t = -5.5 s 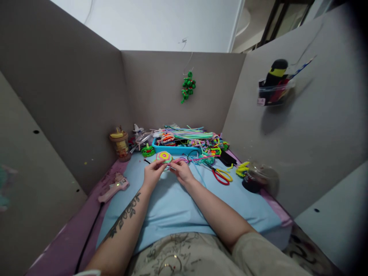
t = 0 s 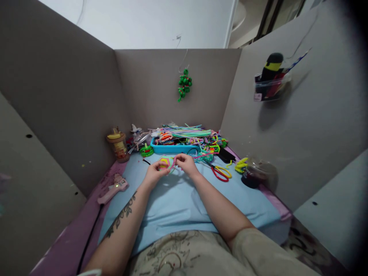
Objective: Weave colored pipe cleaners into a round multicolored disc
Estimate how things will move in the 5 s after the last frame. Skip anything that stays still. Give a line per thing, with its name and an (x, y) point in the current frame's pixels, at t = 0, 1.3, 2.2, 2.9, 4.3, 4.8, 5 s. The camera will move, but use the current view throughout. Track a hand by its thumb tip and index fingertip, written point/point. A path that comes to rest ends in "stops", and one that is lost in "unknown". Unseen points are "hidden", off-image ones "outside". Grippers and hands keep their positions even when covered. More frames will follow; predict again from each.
multicolored woven pipe cleaner disc: (164, 163) (156, 158) (163, 159) (166, 163) (163, 160) (164, 161) (165, 163)
left hand: (170, 171)/(167, 166) (163, 162)/(159, 159) (168, 167)/(165, 162) (171, 169)/(169, 164) (167, 167)/(163, 162) (168, 169)/(165, 165) (169, 170)/(166, 166)
right hand: (176, 161)/(174, 160) (168, 171)/(164, 170) (170, 163)/(170, 160) (172, 166)/(174, 168) (172, 162)/(173, 164) (170, 164)/(172, 166) (173, 160)/(173, 160)

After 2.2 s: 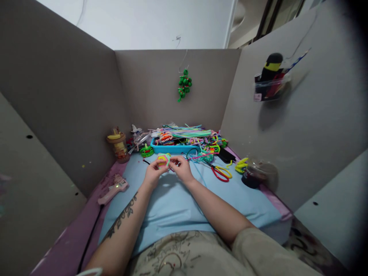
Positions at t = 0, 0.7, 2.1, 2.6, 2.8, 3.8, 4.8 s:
multicolored woven pipe cleaner disc: (163, 159) (166, 163) (163, 160) (164, 162) (165, 163) (166, 168) (164, 157)
left hand: (168, 168)/(165, 162) (171, 170)/(169, 164) (167, 167)/(163, 163) (168, 170)/(165, 165) (169, 171)/(166, 166) (169, 174)/(168, 171) (166, 166)/(167, 161)
right hand: (170, 163)/(170, 161) (172, 166)/(174, 168) (172, 162)/(173, 164) (170, 164)/(172, 166) (173, 160)/(173, 161) (172, 166)/(173, 167) (169, 161)/(171, 165)

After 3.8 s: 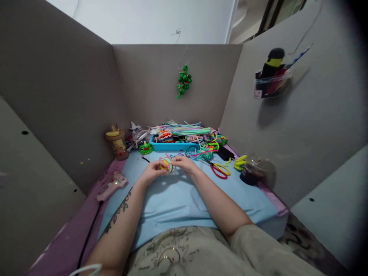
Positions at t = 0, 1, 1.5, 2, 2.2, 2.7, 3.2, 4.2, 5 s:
multicolored woven pipe cleaner disc: (165, 165) (163, 154) (162, 155) (164, 155) (163, 155) (164, 155) (168, 153) (167, 154) (163, 158)
left hand: (168, 171)/(167, 168) (165, 163)/(166, 159) (164, 162)/(165, 159) (166, 164)/(167, 159) (165, 164)/(166, 160) (165, 162)/(164, 159) (165, 161)/(164, 161) (164, 161)/(155, 153) (168, 163)/(153, 151)
right hand: (171, 163)/(172, 164) (168, 158)/(170, 163) (168, 159)/(169, 161) (171, 159)/(171, 160) (169, 158)/(171, 160) (168, 159)/(170, 161) (173, 156)/(174, 160) (172, 158)/(173, 161) (169, 160)/(172, 162)

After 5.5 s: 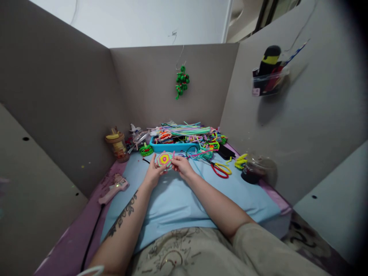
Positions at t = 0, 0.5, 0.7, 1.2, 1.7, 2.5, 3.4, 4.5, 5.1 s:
left hand: (167, 165)/(156, 154) (168, 165)/(155, 152) (170, 167)/(166, 157) (169, 166)/(166, 159) (168, 165)/(165, 158) (167, 166)/(166, 159) (168, 170)/(167, 164) (167, 173)/(167, 166) (166, 163)/(167, 163)

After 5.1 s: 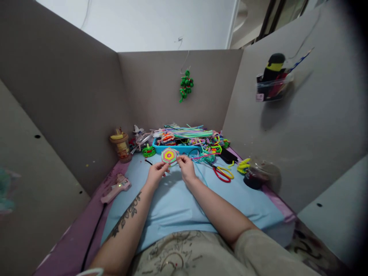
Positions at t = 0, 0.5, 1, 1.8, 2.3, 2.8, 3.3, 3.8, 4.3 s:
multicolored woven pipe cleaner disc: (169, 156) (167, 156) (170, 156) (171, 154) (168, 159) (170, 156) (168, 158) (169, 163) (168, 165)
left hand: (169, 164)/(169, 165) (167, 163)/(166, 168) (168, 164)/(167, 167) (163, 160)/(162, 160) (164, 161)/(160, 159) (165, 162)/(161, 160) (170, 166)/(168, 168) (162, 161)/(160, 158) (166, 164)/(162, 160)
right hand: (178, 157)/(177, 159) (175, 160)/(175, 160) (175, 161)/(176, 164) (176, 160)/(177, 162) (173, 163)/(175, 166) (174, 161)/(176, 164) (173, 163)/(174, 165) stops

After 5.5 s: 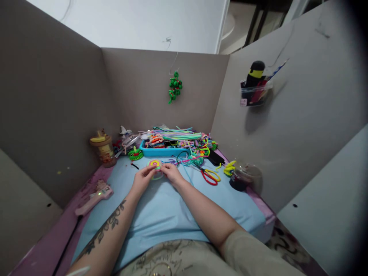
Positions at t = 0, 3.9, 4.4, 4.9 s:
multicolored woven pipe cleaner disc: (155, 165) hidden hidden (145, 165)
right hand: (159, 166)/(161, 171) (174, 135)/(172, 125) (174, 131)/(173, 126) (166, 133)/(166, 135)

